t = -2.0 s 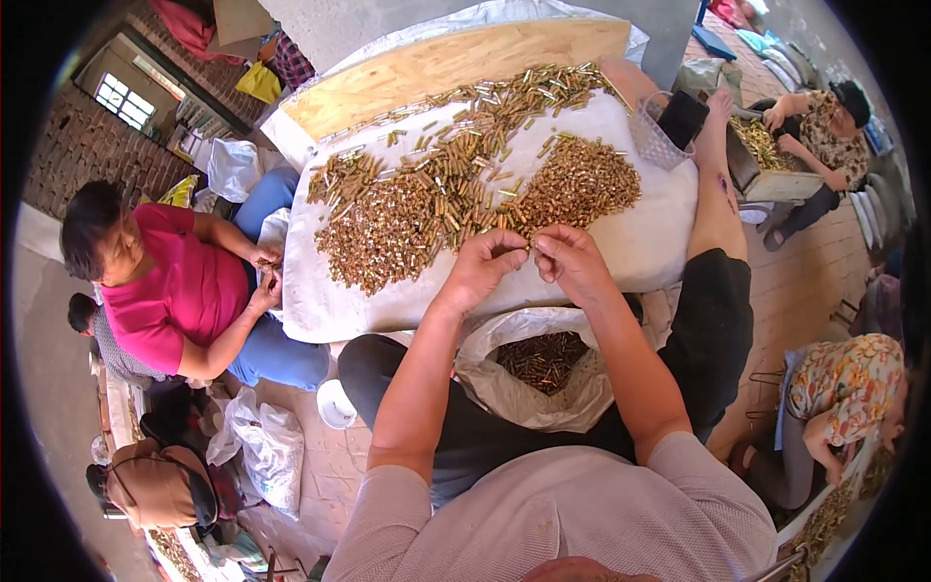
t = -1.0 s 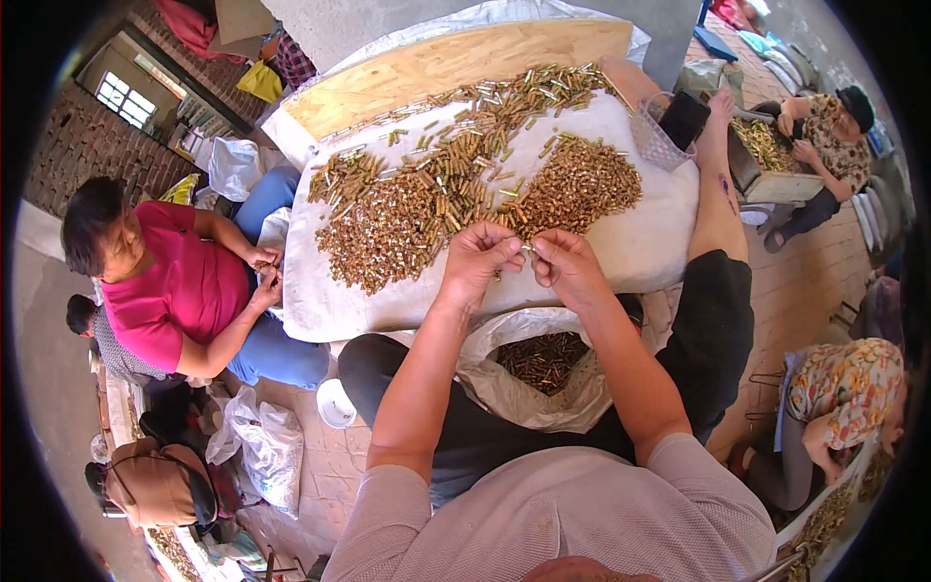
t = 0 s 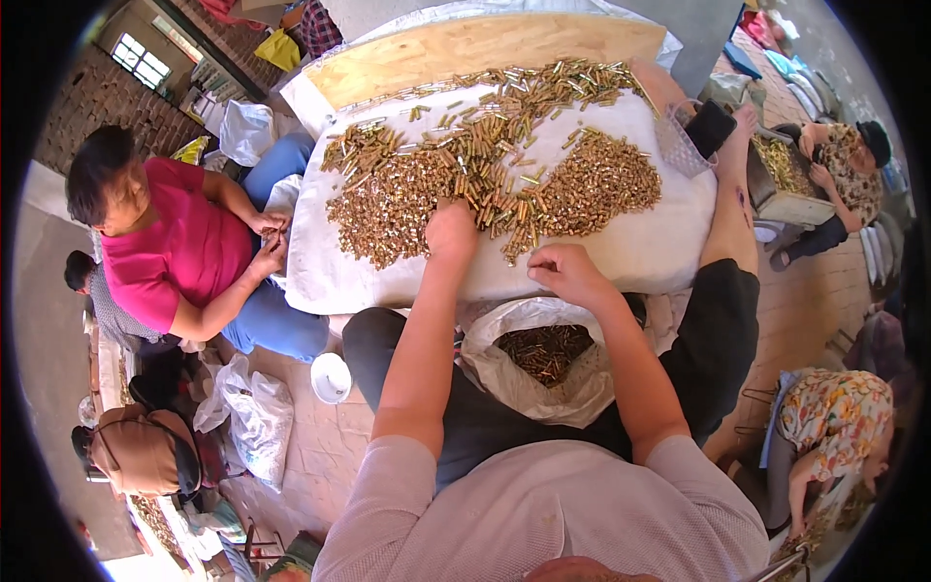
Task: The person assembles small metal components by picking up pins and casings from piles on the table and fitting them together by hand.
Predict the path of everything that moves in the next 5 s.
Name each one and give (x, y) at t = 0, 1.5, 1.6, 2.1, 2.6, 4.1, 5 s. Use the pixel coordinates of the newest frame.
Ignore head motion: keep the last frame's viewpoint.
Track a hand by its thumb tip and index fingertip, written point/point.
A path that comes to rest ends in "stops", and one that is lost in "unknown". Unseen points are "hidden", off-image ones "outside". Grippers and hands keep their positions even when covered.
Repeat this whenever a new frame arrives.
left hand: (471, 213)/(460, 212) (528, 227)/(529, 217) (528, 229)/(528, 221) (535, 234)/(534, 230) (542, 235)/(541, 231) (494, 217)/(496, 218) (516, 220)/(516, 213)
right hand: (531, 273)/(534, 271) (554, 235)/(550, 235) (554, 234)/(550, 235) (555, 235)/(552, 235) (562, 232)/(558, 230) (529, 254)/(531, 250) (547, 233)/(544, 233)

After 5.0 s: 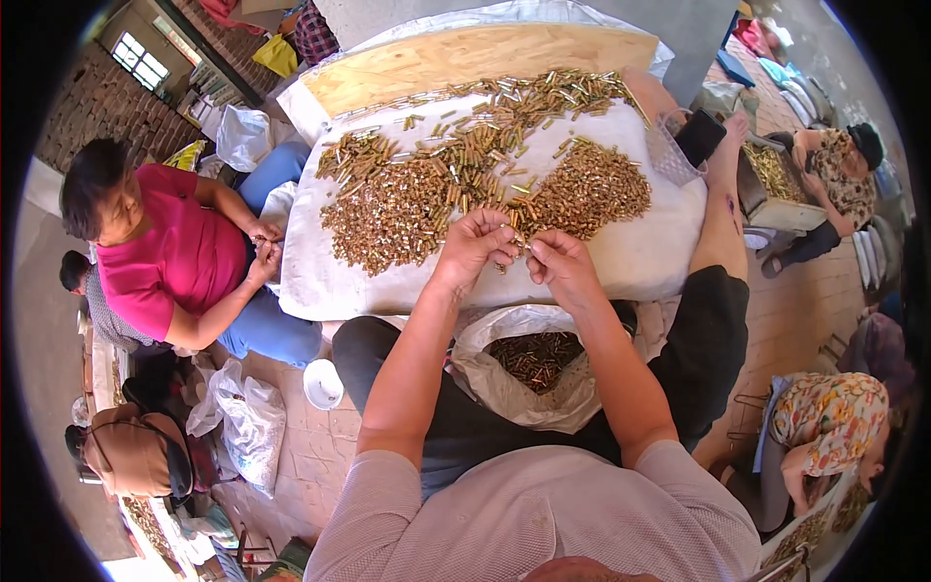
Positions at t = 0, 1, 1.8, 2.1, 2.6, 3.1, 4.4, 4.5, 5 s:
small brass casing: hidden hidden hidden hidden (499, 233) (522, 239) (538, 246) (539, 247) hidden
left hand: (508, 228)/(508, 221) (526, 236)/(524, 234) (475, 226)/(466, 223) (483, 236)/(477, 233) (494, 224)/(494, 216) (509, 227)/(510, 223) (527, 237)/(528, 236) (530, 239)/(530, 238) (474, 220)/(472, 222)
right hand: (537, 241)/(535, 241) (545, 241)/(543, 239) (499, 275)/(501, 263) (515, 272)/(519, 266) (536, 249)/(535, 244) (545, 238)/(539, 234) (552, 237)/(548, 240) (551, 238)/(548, 239) (530, 280)/(536, 288)

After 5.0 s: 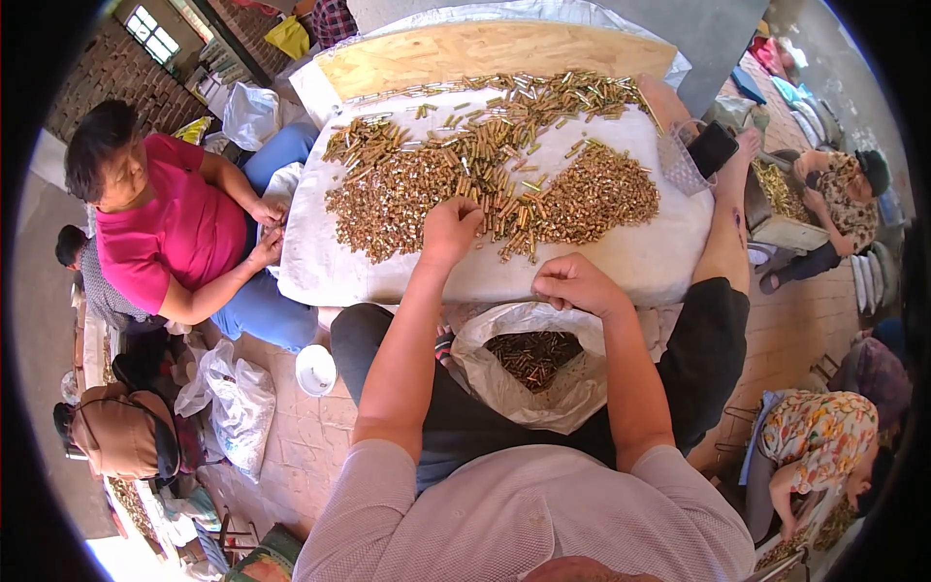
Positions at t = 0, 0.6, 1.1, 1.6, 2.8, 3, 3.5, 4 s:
small brass casing: hidden hidden hidden (541, 242) (548, 248) (550, 248) (559, 252) (566, 251)
left hand: (483, 214)/(482, 215) (478, 231)/(480, 228) (486, 226)/(481, 217) (530, 246)/(533, 240) (538, 251)/(542, 247) (537, 251)/(541, 247) (546, 254)/(550, 251) (553, 253)/(556, 251)
right hand: (537, 278)/(542, 286) (539, 263)/(543, 257) (551, 255)/(549, 247) (558, 243)/(557, 237) (563, 248)/(562, 246) (565, 245)/(562, 245) (573, 247)/(568, 246) (575, 248)/(571, 244)

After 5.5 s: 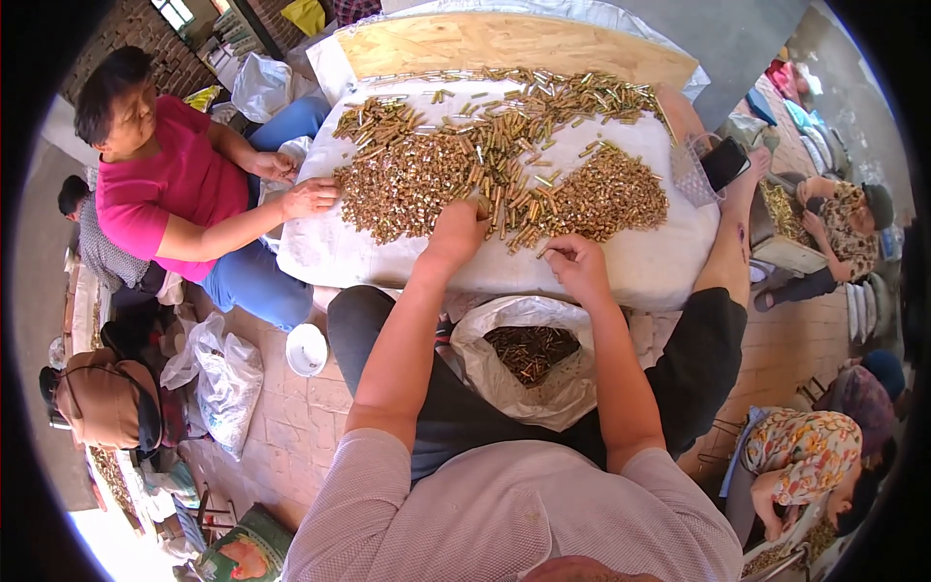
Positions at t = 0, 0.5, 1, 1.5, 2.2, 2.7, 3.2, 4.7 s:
small brass casing: hidden (541, 237) (547, 240) (551, 242) (565, 248) (575, 247) (574, 243) hidden
left hand: (485, 223)/(481, 219) (532, 224)/(532, 219) (540, 229)/(538, 225) (541, 229)/(538, 228) (553, 241)/(554, 240) (561, 238)/(561, 238) (564, 235)/(564, 234) (490, 234)/(490, 224)
right hand: (550, 255)/(549, 248) (557, 242)/(556, 236) (561, 244)/(560, 238) (563, 244)/(560, 241) (581, 245)/(577, 246) (588, 246)/(583, 246) (583, 243)/(579, 241) (512, 265)/(514, 258)

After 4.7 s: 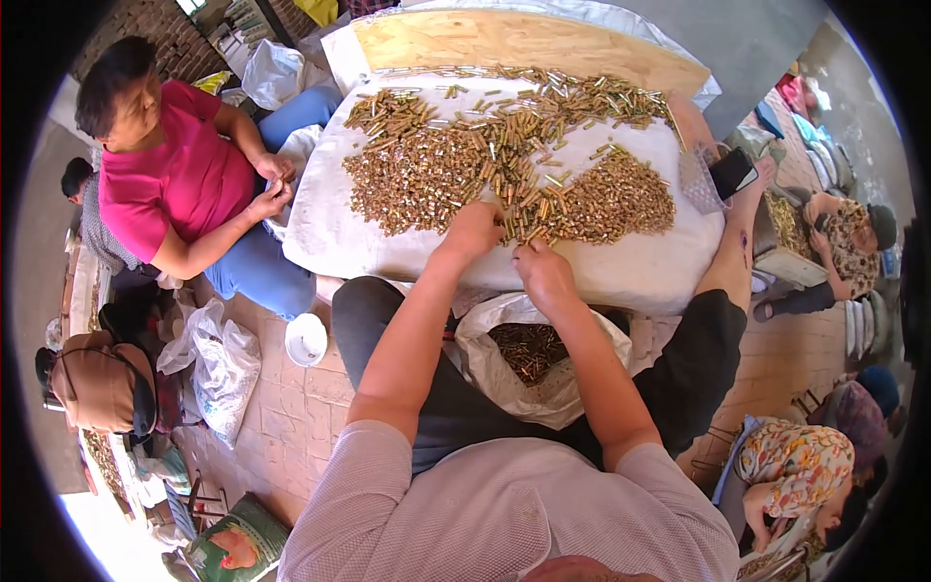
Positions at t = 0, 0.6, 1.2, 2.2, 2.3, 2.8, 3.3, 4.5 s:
small brass casing: hidden (508, 210) (559, 238) (566, 245) (567, 245) hidden hidden hidden
left hand: (498, 231)/(498, 221) (506, 199)/(510, 189) (550, 237)/(553, 233) (558, 241)/(559, 241) (560, 241)/(562, 242) (502, 219)/(499, 218) (509, 235)/(500, 223) (529, 218)/(528, 218)
right hand: (519, 263)/(520, 256) (563, 235)/(561, 238) (582, 228)/(575, 236) (577, 231)/(573, 243) (578, 232)/(573, 244) (538, 273)/(541, 277) (525, 261)/(528, 255) (559, 233)/(552, 227)

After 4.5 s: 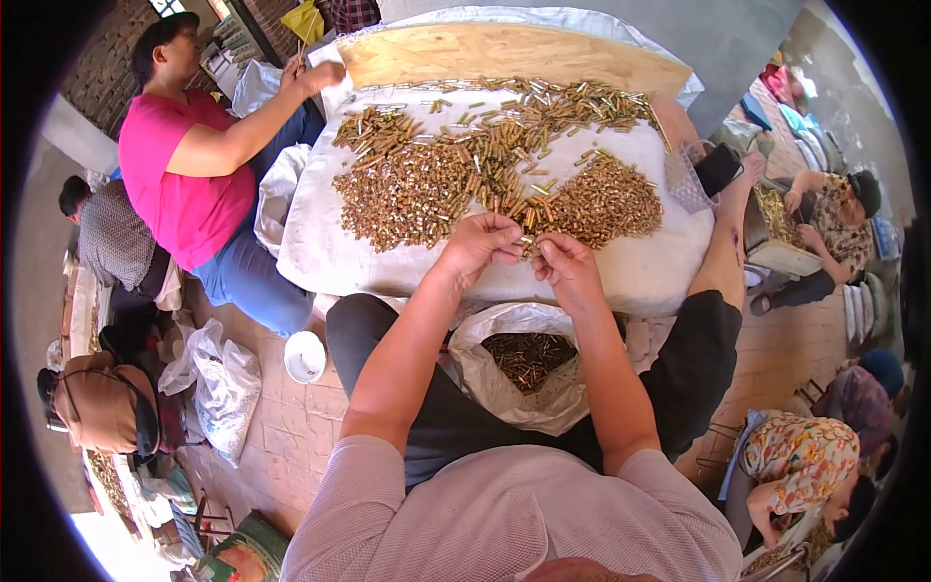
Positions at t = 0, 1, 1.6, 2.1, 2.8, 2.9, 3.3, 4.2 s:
small brass casing: (527, 240) (537, 244) (550, 248) (554, 247) hidden hidden hidden hidden
left hand: (517, 228)/(516, 228) (527, 235)/(524, 234) (540, 242)/(539, 242) (543, 243)/(540, 242) (484, 226)/(483, 226) (484, 227)/(483, 226) (487, 229)/(486, 227) (497, 213)/(498, 200)
right hand: (547, 241)/(540, 236) (550, 244)/(545, 240) (562, 246)/(564, 246) (563, 244)/(562, 242) (500, 266)/(500, 256) (496, 264)/(497, 253) (511, 263)/(514, 260) (536, 260)/(535, 252)

